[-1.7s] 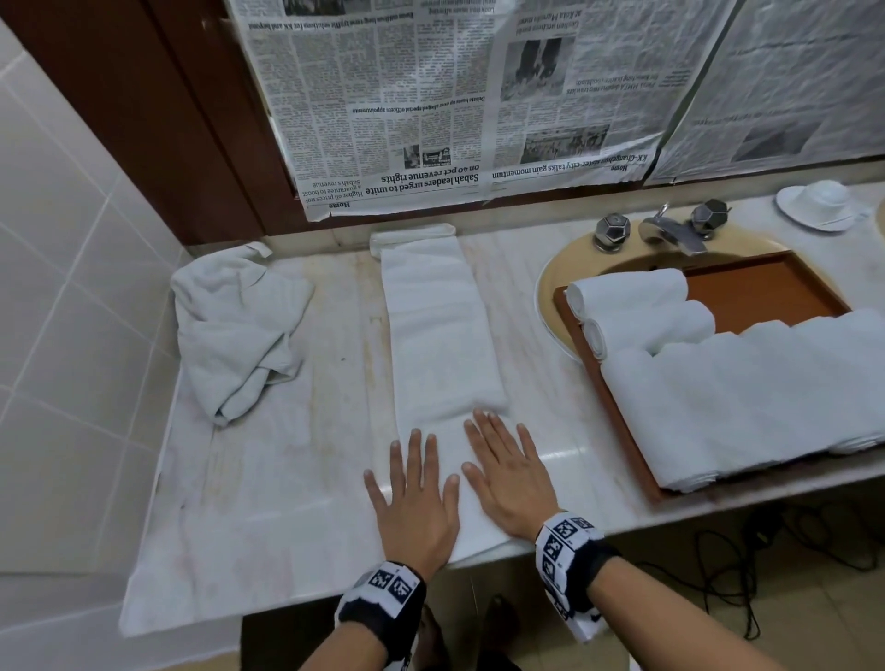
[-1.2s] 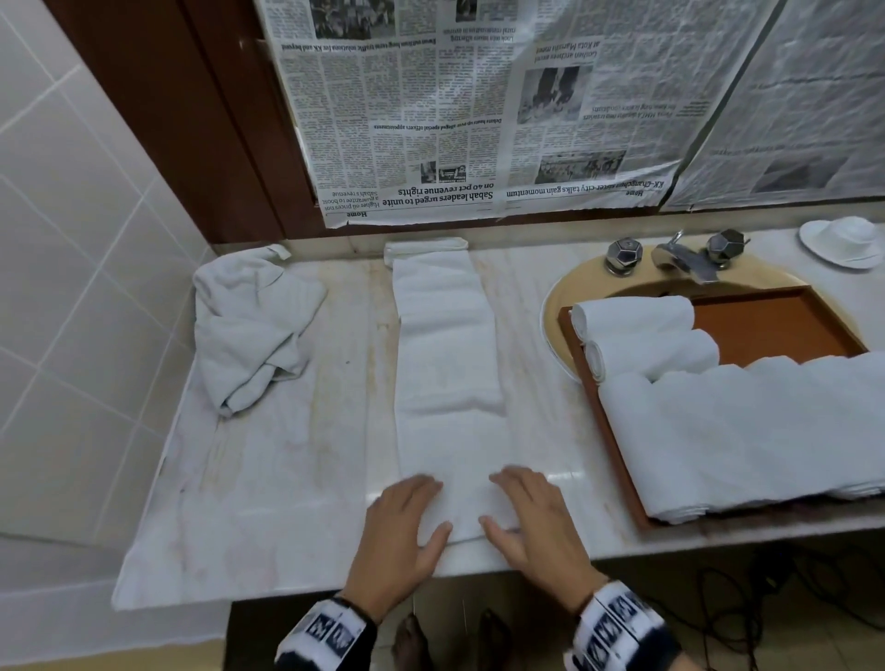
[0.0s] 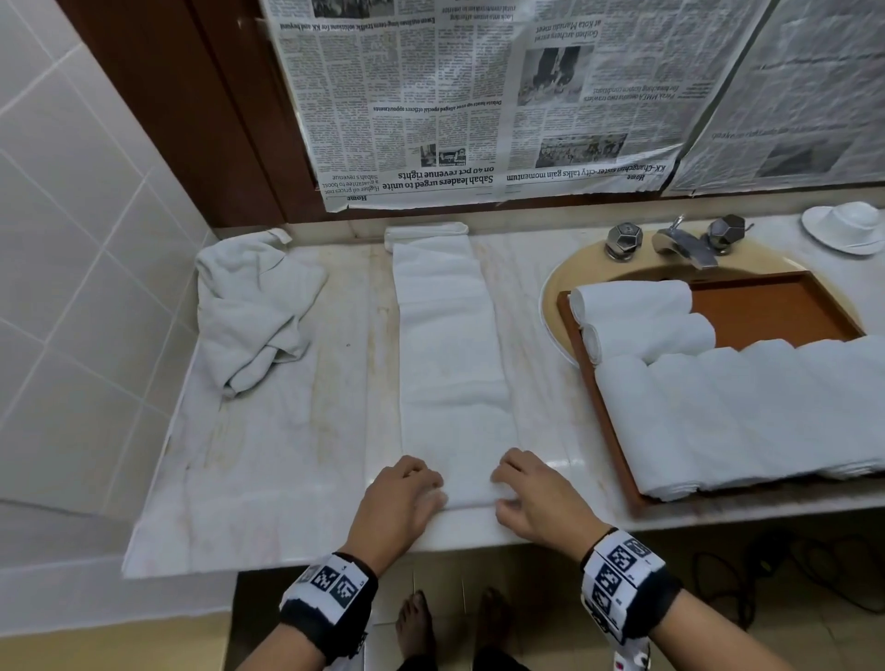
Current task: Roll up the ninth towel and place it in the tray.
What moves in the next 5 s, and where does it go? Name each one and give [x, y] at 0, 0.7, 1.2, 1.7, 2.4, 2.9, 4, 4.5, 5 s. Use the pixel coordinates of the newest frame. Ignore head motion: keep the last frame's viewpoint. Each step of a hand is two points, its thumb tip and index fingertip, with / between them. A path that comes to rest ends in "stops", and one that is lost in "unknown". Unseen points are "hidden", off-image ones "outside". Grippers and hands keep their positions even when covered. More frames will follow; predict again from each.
left hand: [439, 491]/[442, 487] [450, 507]/[450, 492] [428, 471]/[442, 469] [440, 465]/[442, 472] [447, 492]/[444, 479] [442, 474]/[433, 473] [455, 486]/[446, 456] [447, 459]/[440, 435] [432, 437]/[420, 446]
right hand: [500, 499]/[493, 483] [500, 505]/[499, 501] [490, 468]/[489, 465] [506, 479]/[499, 470] [498, 473]/[489, 463] [503, 499]/[502, 482] [497, 443]/[494, 445] [487, 467]/[485, 456] [485, 442]/[483, 441]

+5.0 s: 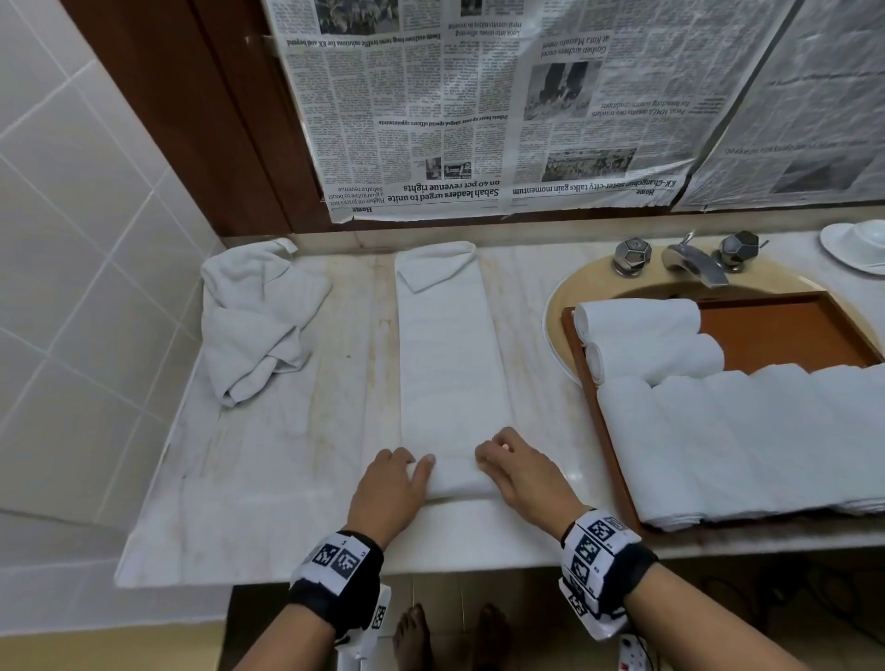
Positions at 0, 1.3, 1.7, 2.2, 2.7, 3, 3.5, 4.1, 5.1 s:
white hand towel: [451, 378] [454, 384] [457, 388] [457, 390] [457, 393] [460, 404] [458, 406] [455, 415] [456, 428]
left hand: [428, 455]/[417, 462] [469, 484]/[439, 461] [465, 491]/[433, 471] [455, 487]/[446, 455] [448, 465]/[443, 446] [459, 492]/[448, 465] [458, 496]/[451, 462] [460, 500]/[451, 458] [463, 488]/[445, 458]
right hand: [481, 462]/[480, 460] [477, 467]/[478, 467] [490, 471]/[475, 459] [482, 485]/[475, 456] [480, 489]/[478, 462] [476, 476]/[475, 465] [475, 475]/[475, 451] [469, 492]/[470, 462] [474, 497]/[474, 462]

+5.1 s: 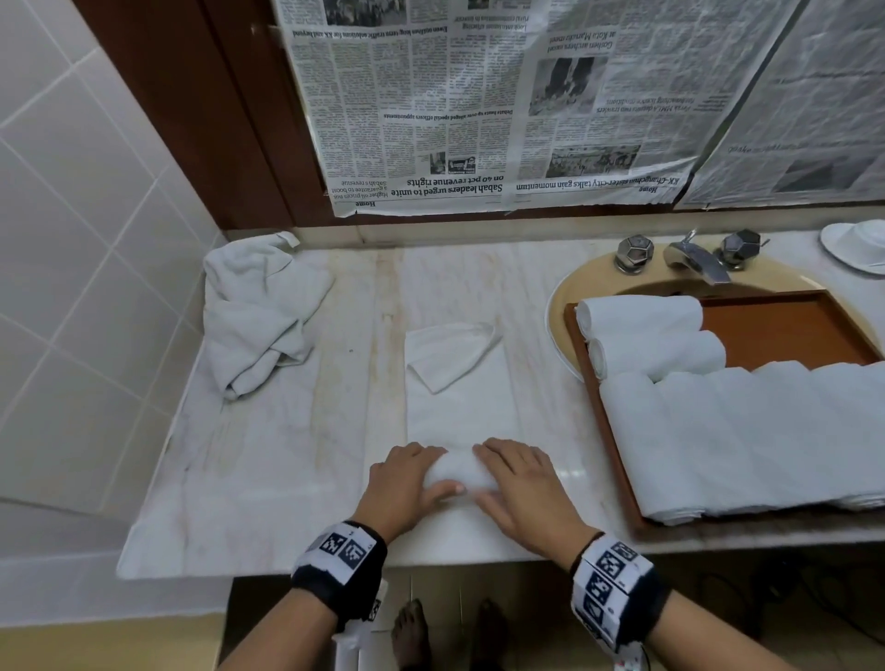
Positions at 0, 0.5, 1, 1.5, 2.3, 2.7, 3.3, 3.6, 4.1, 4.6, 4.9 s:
white hand towel: [459, 422] [466, 441] [465, 438] [457, 437] [456, 426] [456, 425] [459, 428] [464, 437] [461, 448] [467, 445] [473, 434]
left hand: [466, 482]/[448, 452] [466, 503]/[450, 455] [462, 503]/[450, 446] [461, 463]/[448, 457] [430, 366]/[428, 367] [428, 371]/[423, 355] [459, 459]/[452, 431] [459, 484]/[448, 424] [457, 491]/[446, 447] [456, 475]/[454, 431] [469, 470]/[459, 413]
right hand: [477, 490]/[477, 456] [483, 476]/[479, 456] [473, 485]/[485, 455] [479, 464]/[482, 438] [471, 455]/[479, 434] [471, 452]/[478, 432] [468, 465]/[481, 426] [473, 465]/[479, 438] [492, 514]/[490, 456] [492, 487]/[492, 430] [490, 457]/[491, 417]

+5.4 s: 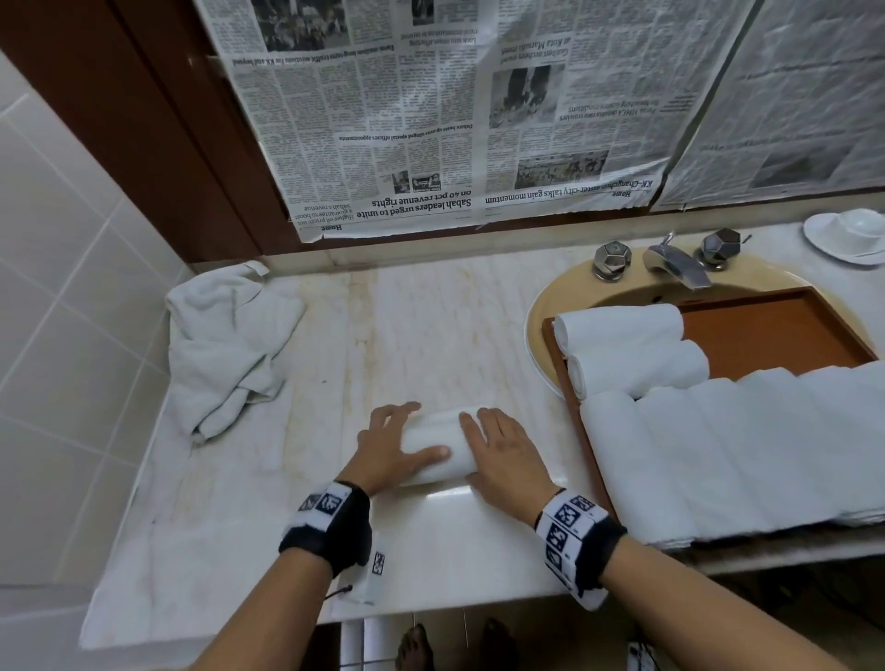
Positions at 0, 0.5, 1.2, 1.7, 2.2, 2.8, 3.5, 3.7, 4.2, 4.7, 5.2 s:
white hand towel: [440, 443] [444, 447] [454, 489] [562, 400] [729, 344] [728, 324] [701, 327] [702, 326] [706, 324] [710, 321] [717, 320]
left hand: [450, 450]/[421, 411] [441, 480]/[421, 440] [437, 522]/[428, 497] [554, 431]/[547, 390] [761, 357]/[728, 324] [739, 334]/[707, 301] [698, 336]/[673, 308] [708, 334]/[682, 303] [712, 328]/[679, 302] [707, 314]/[663, 304] [708, 317]/[678, 304]
right hand: [476, 493]/[467, 431] [474, 461]/[468, 401] [488, 519]/[483, 468] [598, 430]/[594, 382] [782, 367]/[762, 322] [792, 330]/[763, 302] [758, 329]/[734, 297] [760, 328]/[733, 296] [765, 328]/[745, 293] [770, 305]/[768, 285] [778, 312]/[777, 262]

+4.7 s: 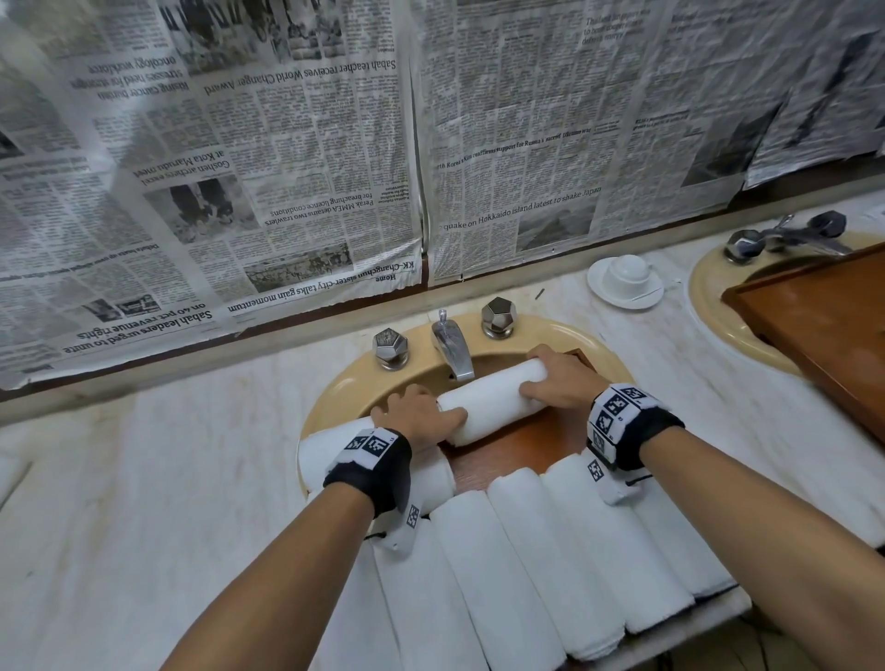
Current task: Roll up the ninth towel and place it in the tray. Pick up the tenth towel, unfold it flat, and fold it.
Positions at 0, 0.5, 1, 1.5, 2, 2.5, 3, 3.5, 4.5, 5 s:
white hand towel: [491, 401] [493, 401] [490, 408] [510, 395] stops
off-white hand towel: [8, 475] [8, 475] [8, 475] [8, 475] [8, 475] [8, 475] [52, 513] [124, 581] [169, 649] [141, 618]
left hand: [459, 412]/[433, 396] [460, 416]/[443, 397] [426, 440]/[408, 396] [318, 496]/[298, 446] [13, 665]/[8, 592] outside outside outside outside outside
right hand: [524, 388]/[530, 360] [527, 398]/[528, 339] [511, 423]/[508, 360] [395, 477]/[411, 402] [92, 628]/[144, 515] outside outside outside/[9, 515] outside outside

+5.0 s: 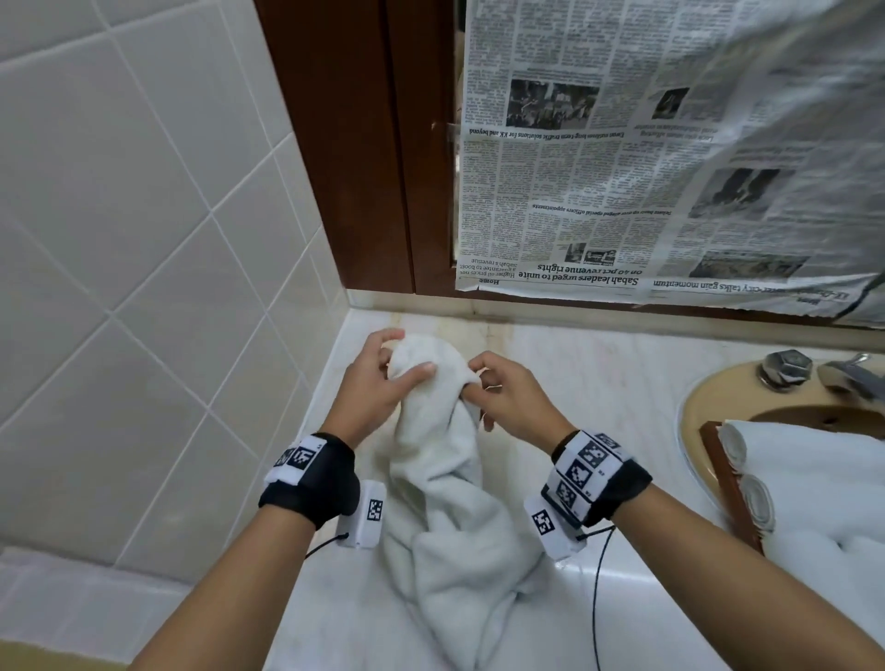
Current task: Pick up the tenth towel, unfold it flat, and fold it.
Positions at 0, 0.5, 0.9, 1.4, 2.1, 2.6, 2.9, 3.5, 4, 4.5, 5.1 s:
off-white hand towel: [449, 505] [450, 522] [491, 533] [525, 546] [506, 524] [477, 549] [488, 595] [525, 621] outside [526, 666] [515, 605]
left hand: [431, 367]/[408, 337] [416, 468]/[411, 448] [396, 533]/[391, 485] [373, 534]/[369, 512] [334, 511]/[334, 487] [439, 562]/[440, 527] [455, 632]/[463, 596] [426, 644]/[440, 614] outside outside/[443, 660] [285, 543]/[290, 546]
right hand: [465, 387]/[467, 384] [460, 550]/[453, 564] [564, 516]/[569, 534] outside [789, 548]/[792, 576] [559, 606]/[558, 635] [576, 648]/outside outside outside outside outside

